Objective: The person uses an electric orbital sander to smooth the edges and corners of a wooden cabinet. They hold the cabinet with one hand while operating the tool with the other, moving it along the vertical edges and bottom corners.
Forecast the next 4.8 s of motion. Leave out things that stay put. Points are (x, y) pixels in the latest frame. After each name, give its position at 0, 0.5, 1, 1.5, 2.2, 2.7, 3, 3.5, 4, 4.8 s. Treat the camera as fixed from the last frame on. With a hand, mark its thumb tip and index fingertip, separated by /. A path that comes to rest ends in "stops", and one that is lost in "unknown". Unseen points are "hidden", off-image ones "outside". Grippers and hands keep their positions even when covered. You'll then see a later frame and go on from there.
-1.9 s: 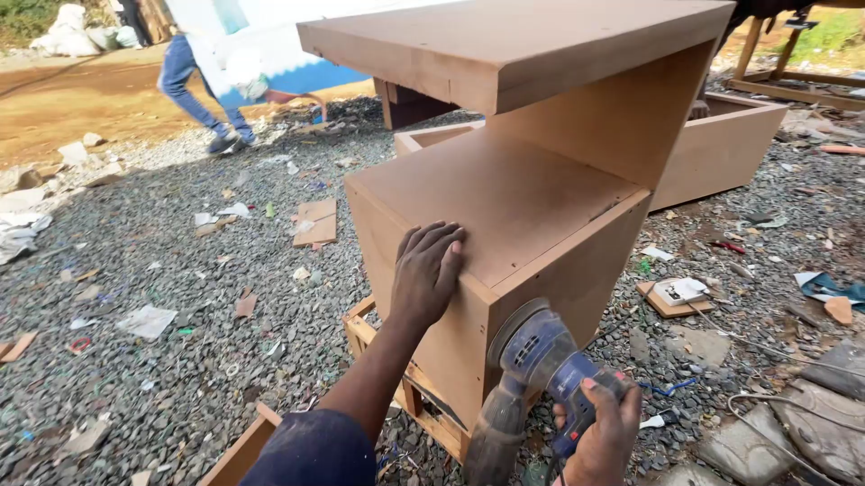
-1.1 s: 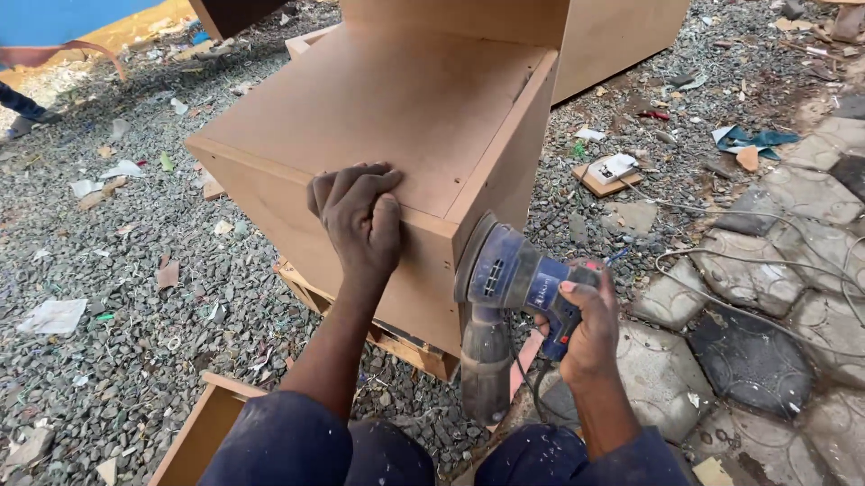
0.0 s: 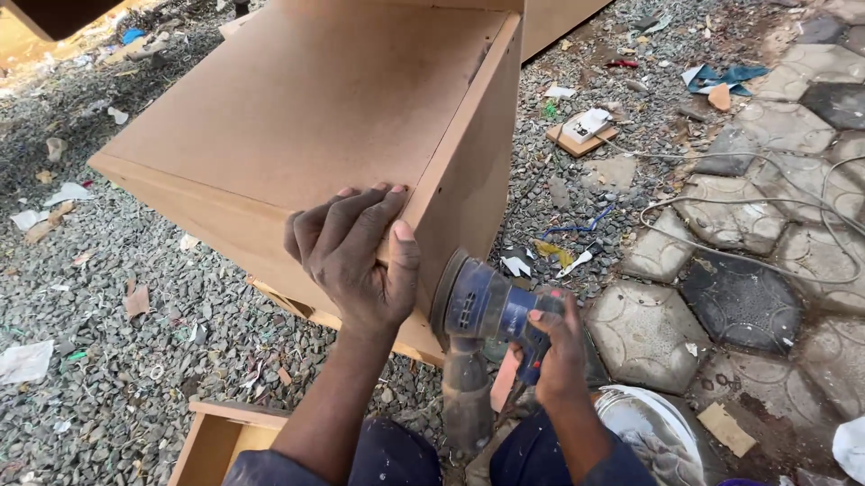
blue electric orbital sander: (493, 319) (482, 333) (504, 241) (495, 262) (493, 267) (484, 335) (494, 283) (503, 325) (522, 333) (536, 334)
left hand: (400, 221)/(408, 193) (373, 233)/(404, 201) (382, 233)/(407, 198) (370, 236)/(408, 203) (381, 238)/(408, 204) (386, 240)/(407, 206) (384, 237)/(404, 207) (496, 344)/(491, 307) (507, 335)/(536, 363) (531, 350)/(545, 368)
right hand: (532, 316)/(541, 303) (528, 335)/(534, 317) (558, 243)/(575, 218) (551, 267)/(567, 240) (547, 271)/(562, 240) (525, 334)/(528, 323) (541, 283)/(549, 263) (526, 320)/(544, 302) (518, 336)/(537, 309) (529, 337)/(550, 308)

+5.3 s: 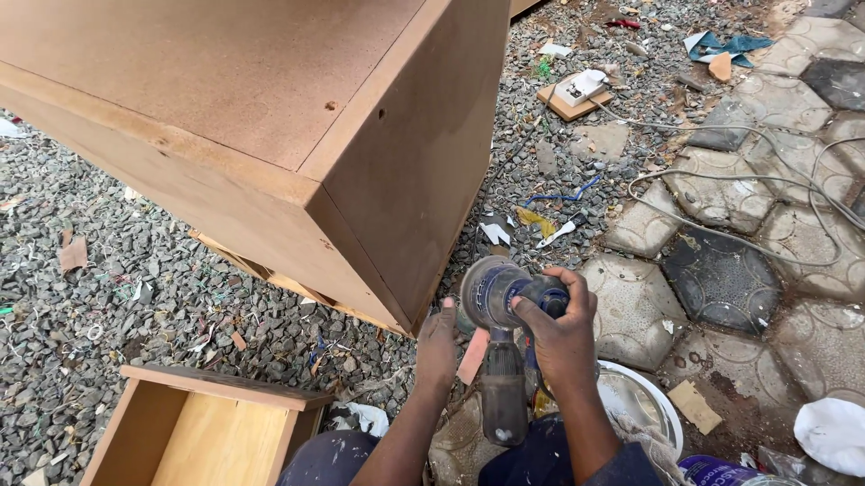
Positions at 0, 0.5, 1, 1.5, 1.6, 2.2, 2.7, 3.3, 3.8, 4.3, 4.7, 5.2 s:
blue electric orbital sander: (514, 304) (506, 335) (499, 334) (489, 336) (490, 334) (485, 336) (484, 330) (483, 327) (479, 324) stops
left hand: (452, 297)/(463, 322) (450, 278)/(481, 277) (449, 288)/(469, 276) (453, 294)/(465, 280) (455, 293)/(465, 280) (446, 308)/(460, 318) (452, 302)/(459, 309) (443, 299)/(456, 309) (444, 301)/(457, 306) (451, 299)/(464, 297) stops
right hand: (518, 297)/(550, 273) (540, 318)/(550, 293) (520, 320)/(542, 293) (506, 341)/(532, 291) (508, 341)/(532, 291) (492, 338)/(514, 286) (491, 335)/(512, 287) (491, 338)/(513, 286) (497, 337)/(525, 287) (500, 340)/(532, 295) stops

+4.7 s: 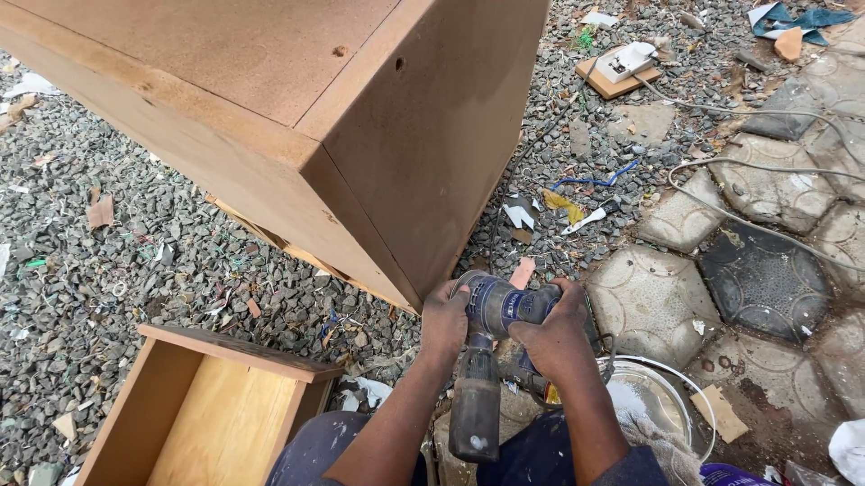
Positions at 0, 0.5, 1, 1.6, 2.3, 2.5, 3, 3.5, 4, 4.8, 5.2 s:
blue electric orbital sander: (496, 311) (495, 308) (496, 304) (482, 300) (469, 295) (464, 295) (468, 295) (465, 298) (474, 287) (467, 296) (469, 294)
left hand: (463, 286)/(475, 285) (465, 286)/(476, 281) (479, 325)/(484, 354) (491, 351)/(465, 350) (334, 265)/(375, 295) (319, 254)/(390, 282) (328, 265)/(401, 282) (321, 261)/(402, 279) (322, 256)/(405, 274) stops
right hand: (517, 329)/(555, 283) (520, 328)/(558, 284) (525, 318)/(560, 290) (517, 277)/(516, 297) (501, 284)/(505, 293) (497, 285)/(506, 298) (501, 289)/(505, 299) (500, 289)/(504, 302) (508, 284)/(509, 297) (505, 288)/(516, 298) (508, 290)/(519, 301)

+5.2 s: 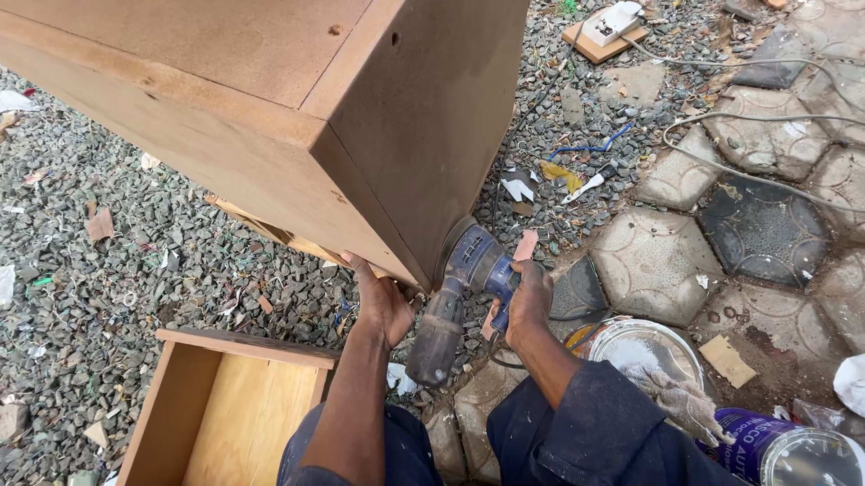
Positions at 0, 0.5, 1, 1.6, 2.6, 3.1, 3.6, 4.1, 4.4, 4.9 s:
blue electric orbital sander: (476, 270) (468, 278) (468, 271) (466, 280) (466, 296) (469, 288) (469, 279) (471, 264) stops
right hand: (514, 262)/(525, 272) (506, 267)/(516, 276) (507, 263)/(518, 270) (495, 270)/(498, 277) (490, 282)/(493, 292) (494, 275)/(500, 285) (494, 266)/(504, 275) (507, 255)/(524, 257) (514, 256)/(531, 260) (510, 258)/(539, 265)

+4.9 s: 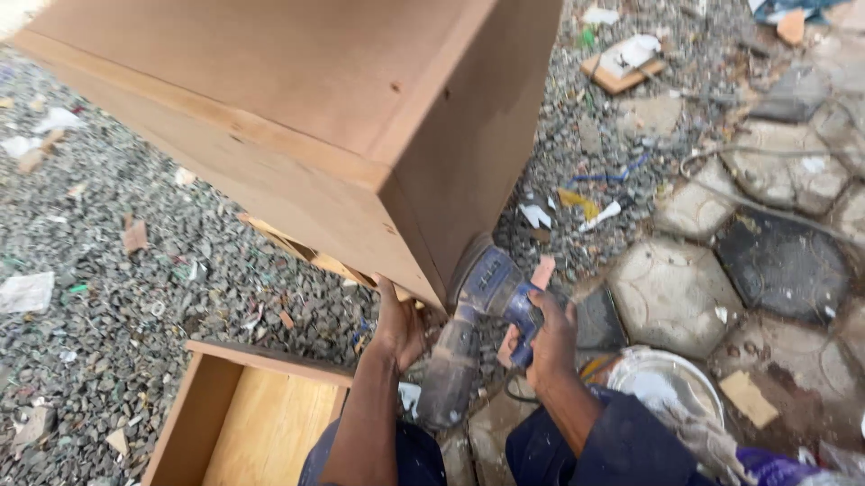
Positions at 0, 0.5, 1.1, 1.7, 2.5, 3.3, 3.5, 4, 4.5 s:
blue electric orbital sander: (492, 294) (476, 309) (421, 365) (444, 378) (443, 347) (445, 319) (471, 334) (467, 339) (425, 338)
left hand: (377, 267)/(426, 287) (452, 413)/(440, 381) (453, 393)/(472, 361) (430, 401)/(436, 400) (431, 372)/(432, 364) (437, 362)/(439, 348) (485, 367)/(481, 351) (482, 366)/(476, 359) (416, 364)/(419, 361)
right hand: (532, 290)/(559, 298) (518, 324)/(541, 317) (442, 474)/(464, 369) (436, 462)/(426, 410) (435, 432)/(445, 403) (463, 442)/(462, 394) (519, 403)/(506, 385) (517, 389)/(506, 381) (434, 422)/(425, 397)

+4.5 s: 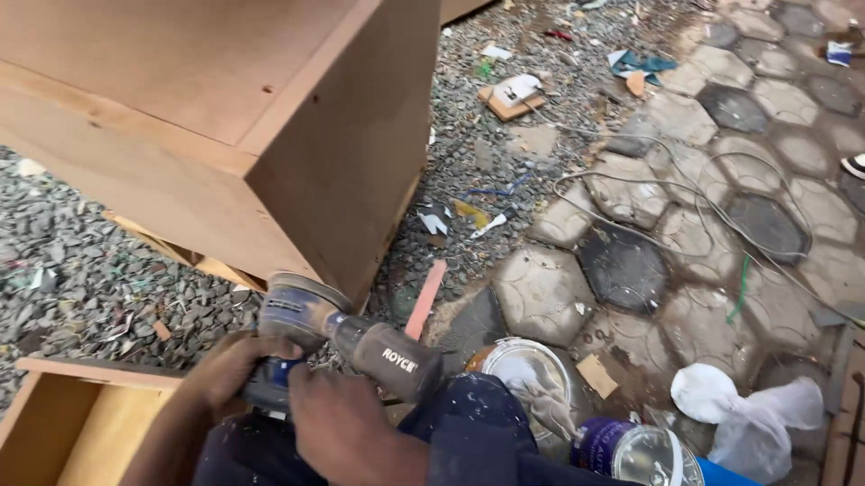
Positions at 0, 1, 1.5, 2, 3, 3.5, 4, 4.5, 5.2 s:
blue electric orbital sander: (305, 328) (324, 325) (389, 335) (412, 257) (420, 311) (405, 308) stops
left hand: (293, 352)/(299, 351) (324, 356)/(327, 339) (378, 349)/(397, 362) (364, 310)/(379, 316) (360, 267)/(383, 259) (365, 267)/(370, 252) stops
right hand: (310, 407)/(303, 385) (363, 406)/(343, 377) (407, 401)/(369, 352) (409, 279)/(434, 230) (450, 303)/(462, 276) (428, 296)/(445, 271) (419, 291)/(437, 284) (417, 294)/(434, 289) (424, 295)/(442, 290)

